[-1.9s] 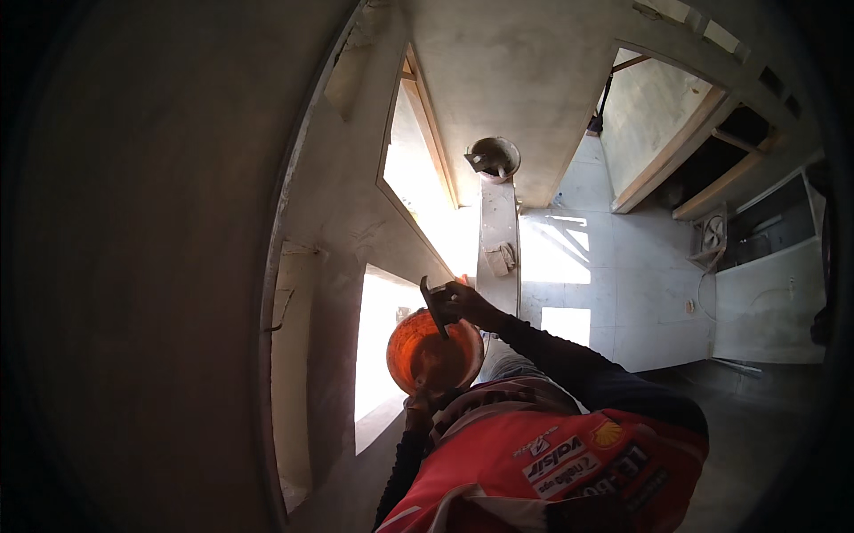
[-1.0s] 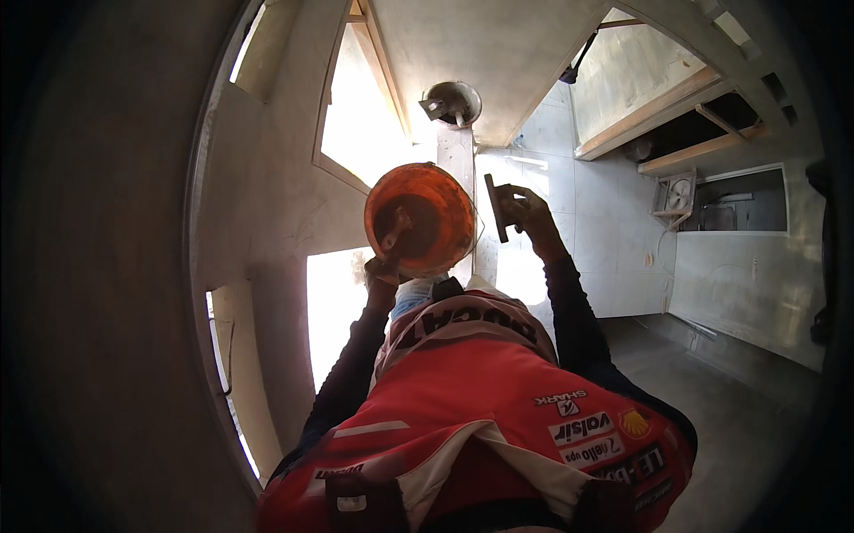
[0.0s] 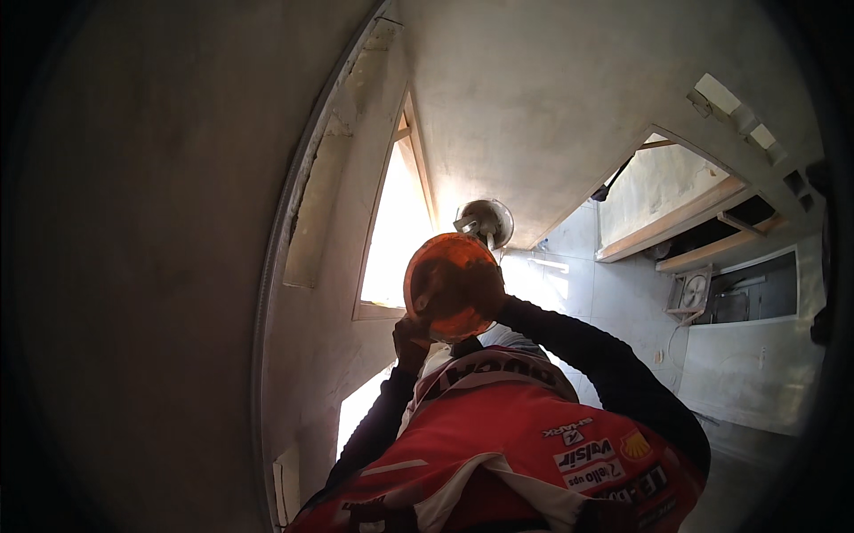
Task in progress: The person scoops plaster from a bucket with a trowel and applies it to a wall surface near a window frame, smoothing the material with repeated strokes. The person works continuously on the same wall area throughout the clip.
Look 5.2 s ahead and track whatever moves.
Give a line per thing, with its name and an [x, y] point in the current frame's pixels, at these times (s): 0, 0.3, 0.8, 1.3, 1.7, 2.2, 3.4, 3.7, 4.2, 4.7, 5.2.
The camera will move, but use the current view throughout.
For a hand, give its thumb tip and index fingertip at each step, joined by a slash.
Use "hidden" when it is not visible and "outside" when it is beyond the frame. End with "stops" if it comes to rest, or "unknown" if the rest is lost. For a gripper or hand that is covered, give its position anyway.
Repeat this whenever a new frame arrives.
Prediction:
orange plastic bucket: [452, 286] [444, 271] [419, 240] [419, 237] [420, 239] [426, 235] [425, 224] [423, 228] [425, 233] [423, 233] [429, 223]
small rectangular plastering float: [460, 277] [457, 264] [399, 99] [381, 100] [379, 116] [382, 109] [435, 207] [372, 111] [370, 144] [370, 119] [441, 207]
wooden-handled paintbrush: [424, 300] [421, 283] [406, 254] [409, 251] [412, 253] [417, 249] [414, 237] [414, 241] [416, 247] [415, 246] [417, 237]
left hand: [431, 316]/[426, 321] [424, 305]/[426, 313] [408, 278]/[415, 282] [415, 277]/[423, 286] [422, 280]/[423, 285] [420, 273]/[425, 280] [418, 260]/[423, 265] [415, 265]/[421, 268] [416, 268]/[423, 273] [416, 271]/[423, 275] [417, 260]/[425, 267]
right hand: [464, 286]/[466, 280] [464, 269]/[457, 257] [403, 106]/[409, 96] [388, 108]/[392, 94] [388, 111]/[388, 97] [387, 122]/[392, 109] [448, 206]/[435, 196] [385, 126]/[387, 105] [378, 143]/[375, 121] [380, 139]/[381, 118] [423, 224]/[422, 217]

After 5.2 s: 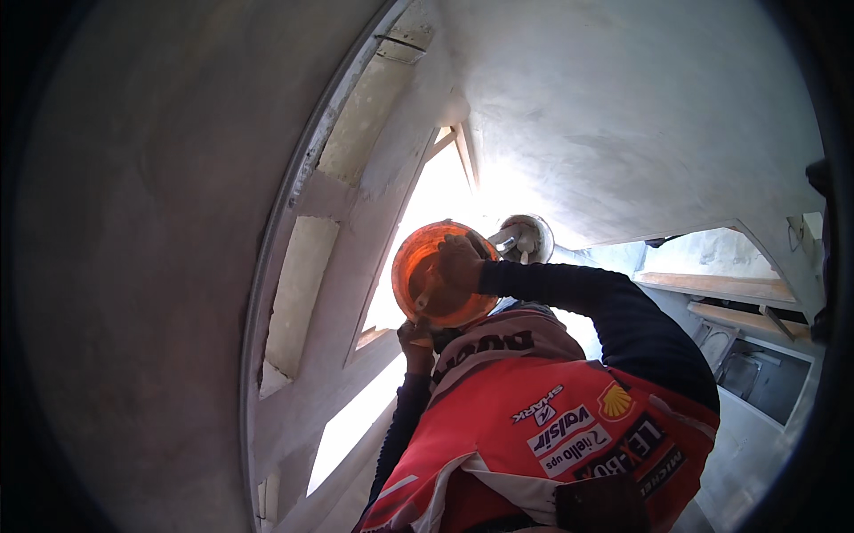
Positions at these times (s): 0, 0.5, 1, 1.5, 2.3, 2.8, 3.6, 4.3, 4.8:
orange plastic bucket: [446, 274] [443, 264] [440, 272] [438, 278] [440, 279] [437, 280] [439, 305] [422, 334] [418, 344]
small rectangular plastering float: [464, 256] [460, 245] [418, 122] [434, 83] [415, 113] [432, 98] [356, 240] [430, 321] [402, 336]
wooden-handled paintbrush: [428, 288] [429, 275] [428, 285] [427, 291] [426, 292] [424, 293] [424, 320] [403, 346] [402, 355]
left hand: [422, 316]/[430, 323] [421, 303]/[429, 310] [419, 314]/[425, 320] [421, 320]/[426, 327] [419, 321]/[425, 325] [416, 322]/[421, 327] [423, 335]/[430, 341] [404, 363]/[406, 366] [401, 374]/[406, 373]
right hand: [439, 273]/[441, 261] [468, 247]/[462, 234] [427, 119]/[433, 98] [439, 98]/[445, 84] [423, 125]/[430, 106] [434, 108]/[441, 92] [377, 265]/[375, 236] [432, 326]/[431, 315] [411, 344]/[406, 322]

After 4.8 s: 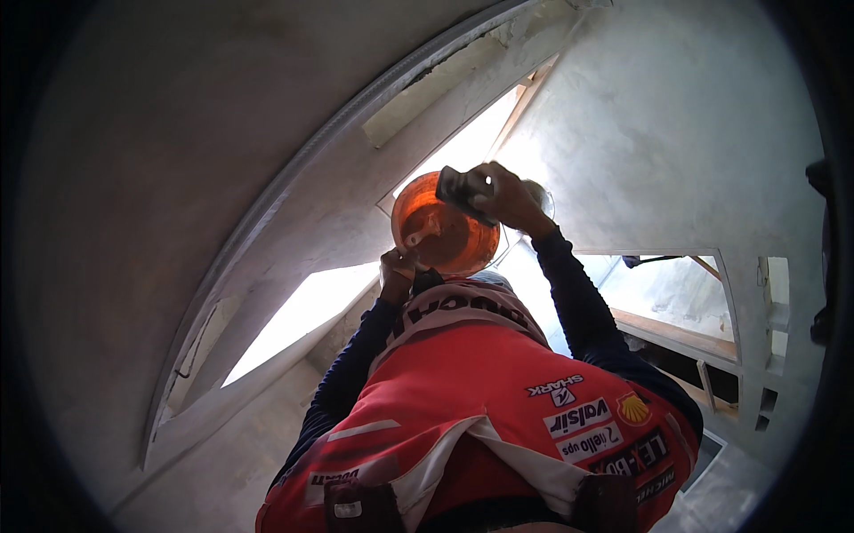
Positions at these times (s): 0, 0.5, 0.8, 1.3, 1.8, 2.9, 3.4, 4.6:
small rectangular plastering float: [462, 192] [423, 142] [401, 175] [442, 124] [448, 195] [462, 120] [458, 108] [417, 143]
right hand: [469, 201]/[471, 181] [418, 162]/[435, 139] [406, 175]/[416, 150] [440, 142]/[455, 118] [457, 208]/[460, 188] [464, 127]/[477, 110] [450, 131]/[466, 113] [410, 170]/[426, 145]

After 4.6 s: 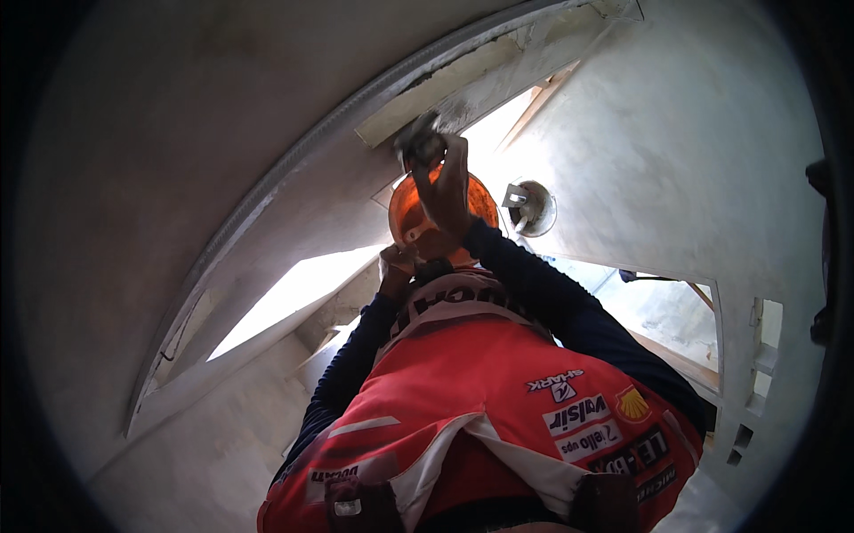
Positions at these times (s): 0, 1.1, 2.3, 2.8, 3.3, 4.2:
small rectangular plastering float: [419, 140] [474, 216] [423, 172] [498, 63] [501, 64] [485, 76]
right hand: [409, 167]/[427, 143] [450, 224]/[455, 216] [434, 186]/[442, 161] [503, 68]/[511, 36] [501, 67]/[510, 37] [491, 82]/[499, 50]

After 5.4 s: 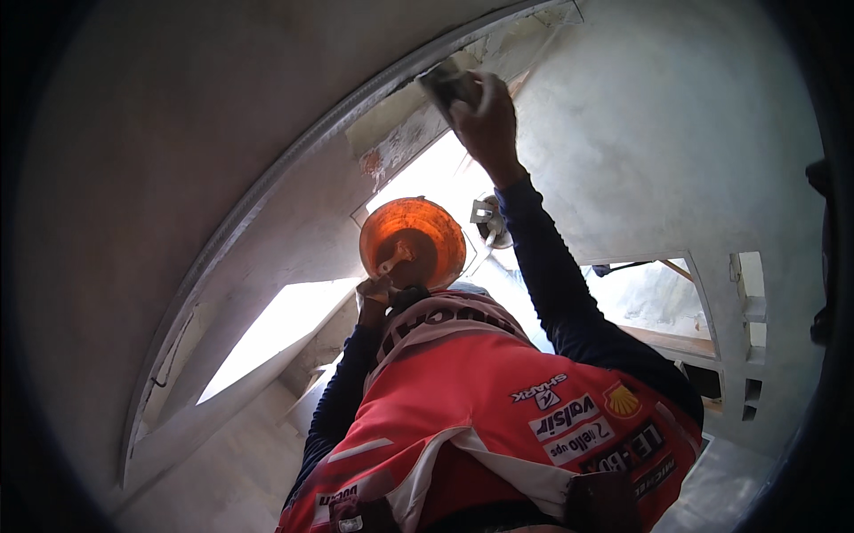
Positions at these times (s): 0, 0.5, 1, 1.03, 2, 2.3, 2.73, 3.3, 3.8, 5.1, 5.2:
orange plastic bucket: [412, 248] [412, 248] [420, 245] [422, 243] [469, 213] [441, 240] [422, 268] [439, 260] [424, 279] [371, 349] [373, 347]
small rectangular plastering float: [448, 88] [440, 136] [438, 200] [442, 203] [469, 218] [444, 246] [425, 275] [445, 265] [429, 285] hidden hidden
wooden-handled paintbrush: [395, 259] [392, 259] [399, 251] [399, 250] [442, 220] [419, 242] [403, 269] [423, 261] [408, 276] [355, 329] [357, 328]
left hand: [387, 275]/[389, 283] [382, 273]/[386, 283] [387, 266]/[388, 274] [388, 266]/[389, 274] [429, 234]/[428, 242] [403, 252]/[403, 257] [390, 277]/[389, 282] [411, 268]/[411, 273] [395, 281]/[394, 286] [403, 361]/[406, 367] [401, 359]/[403, 365]
right hand: [458, 104]/[471, 79] [442, 142]/[457, 124] [446, 207]/[452, 188] [451, 210]/[457, 192] [505, 225]/[512, 217] [495, 312]/[495, 324] [496, 311]/[496, 322] [483, 238]/[491, 243] [487, 242]/[494, 243] [499, 252]/[509, 252] [505, 252]/[514, 250]

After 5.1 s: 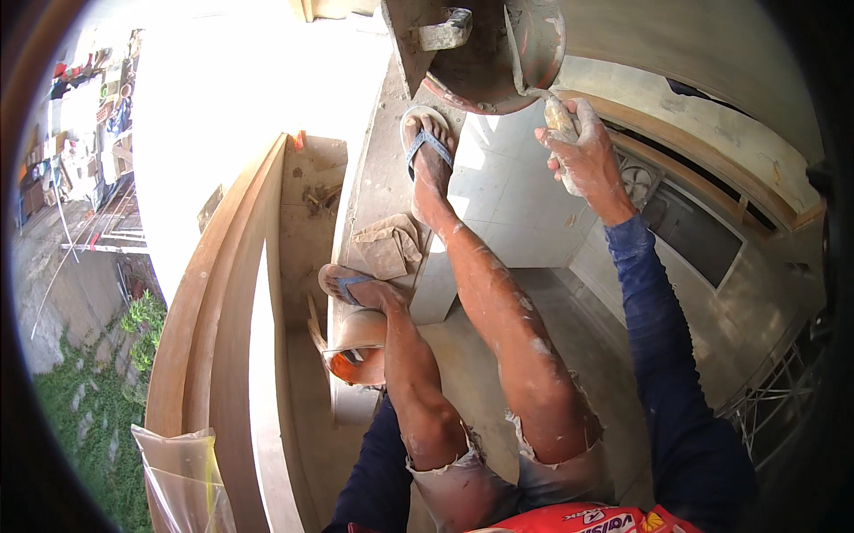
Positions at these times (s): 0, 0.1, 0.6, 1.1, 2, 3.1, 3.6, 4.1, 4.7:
pointed masonry trowel: [520, 73] [518, 78] [539, 121] [555, 92] hidden hidden hidden hidden hidden
left hand: [409, 331]/[415, 327] [404, 331]/[410, 327] [347, 342]/[365, 340] [319, 355]/[326, 346] unknown
right hand: [540, 128]/[554, 106] [554, 124]/[568, 101] [571, 136]/[596, 123] [555, 92]/[573, 97] unknown

